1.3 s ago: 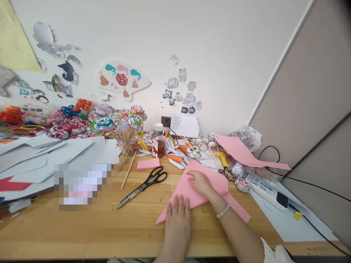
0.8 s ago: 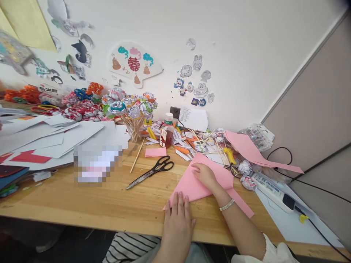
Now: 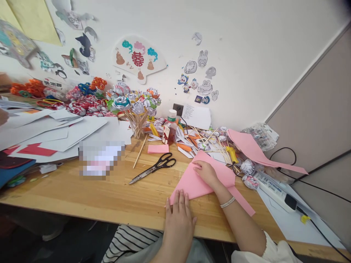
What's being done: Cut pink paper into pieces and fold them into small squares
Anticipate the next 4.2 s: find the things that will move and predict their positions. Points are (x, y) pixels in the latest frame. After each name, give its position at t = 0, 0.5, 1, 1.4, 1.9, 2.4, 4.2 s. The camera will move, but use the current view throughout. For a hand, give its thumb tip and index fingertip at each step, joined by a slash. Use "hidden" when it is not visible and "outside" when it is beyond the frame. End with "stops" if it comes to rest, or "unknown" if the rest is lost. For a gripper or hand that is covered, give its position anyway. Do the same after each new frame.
large pink paper sheet folded diagonally: (198, 180) (198, 181) (199, 181) (200, 180) (200, 179) (200, 180) (206, 178)
left hand: (189, 211)/(188, 194) (192, 212)/(187, 193) (199, 220)/(186, 195) (197, 219)/(185, 195) (196, 223)/(189, 196) (190, 224)/(189, 195) unknown
right hand: (196, 168)/(193, 163) (195, 168)/(192, 163) (195, 168)/(192, 162) (197, 168)/(192, 163) (197, 168)/(193, 162) (197, 168)/(193, 163) (221, 170)/(218, 169)

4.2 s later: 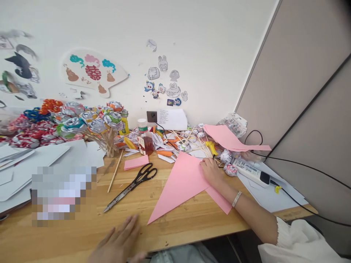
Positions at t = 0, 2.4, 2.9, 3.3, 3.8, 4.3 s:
large pink paper sheet folded diagonally: (185, 181) (205, 168) (205, 168) (205, 168) (202, 176) (204, 180)
black scissors: (134, 185) (142, 182) (166, 173) (176, 161) (193, 151) (193, 151)
right hand: (205, 166)/(202, 167) (177, 181)/(167, 174) (177, 177)/(169, 170) (194, 162)/(188, 158) (193, 157)/(193, 158) (193, 157)/(192, 158)

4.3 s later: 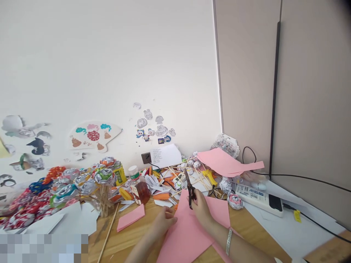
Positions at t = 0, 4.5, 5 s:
large pink paper sheet folded diagonally: (189, 232) (49, 195) (115, 175)
black scissors: (190, 188) (184, 204) (182, 211)
left hand: (177, 218)/(174, 214) (137, 184)/(138, 199) (160, 181)/(160, 198)
right hand: (191, 197)/(190, 197) (182, 218)/(183, 213) (178, 226)/(175, 219)

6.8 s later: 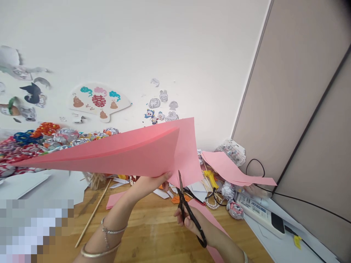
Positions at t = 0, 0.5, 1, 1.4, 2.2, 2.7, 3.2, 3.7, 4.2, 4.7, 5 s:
large pink paper sheet folded diagonally: (143, 152) (143, 153) (142, 151) (141, 150) (139, 148) (140, 147) (143, 146) (144, 146) (149, 148) (148, 149) (157, 151)
left hand: (173, 172)/(170, 187) (173, 172)/(170, 186) (174, 172)/(170, 186) (174, 171)/(171, 184) (172, 170)/(170, 184) (172, 171)/(170, 182) (172, 170)/(171, 182) (172, 164)/(173, 180) (175, 166)/(174, 185) (175, 166)/(173, 183) (179, 169)/(177, 188)
right hand: (186, 220)/(176, 218) (185, 220)/(176, 217) (183, 216)/(179, 222) (184, 218)/(183, 227) (181, 218)/(184, 227) (180, 221)/(185, 228) (180, 220)/(186, 229) (181, 221)/(184, 228) stops

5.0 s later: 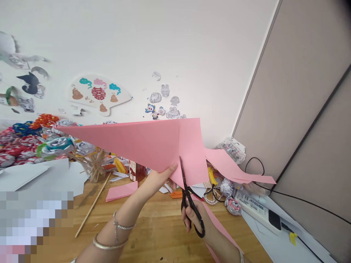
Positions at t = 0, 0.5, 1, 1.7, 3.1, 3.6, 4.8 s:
large pink paper sheet folded diagonally: (156, 145) (155, 144) (173, 153) (175, 154) (174, 153) (173, 153) (176, 156)
black scissors: (188, 194) (187, 193) (193, 192) (196, 193) (195, 191) (194, 190) (197, 189)
left hand: (178, 164)/(176, 182) (178, 165)/(179, 180) (188, 173)/(187, 192) (187, 173)/(186, 197) (189, 174)/(190, 193) (187, 172)/(189, 193) (190, 176)/(193, 199)
right hand: (185, 208)/(182, 220) (183, 209)/(182, 220) (191, 202)/(182, 209) (191, 201)/(182, 209) (188, 199)/(186, 209) (187, 199)/(187, 210) (190, 195)/(188, 207)

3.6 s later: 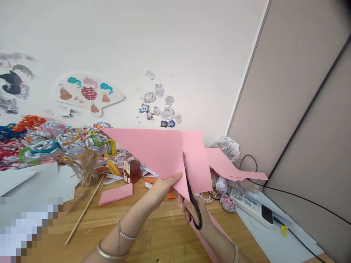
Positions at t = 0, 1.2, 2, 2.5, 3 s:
large pink paper sheet folded diagonally: (168, 153) (171, 157) (174, 159) stops
left hand: (182, 173)/(184, 193) (185, 176)/(188, 199) (188, 180)/(185, 203) (188, 180)/(184, 202) (189, 182)/(185, 205)
right hand: (183, 199)/(182, 210) (185, 195)/(184, 207) (185, 193)/(187, 210) (184, 193)/(187, 208) (188, 192)/(187, 205)

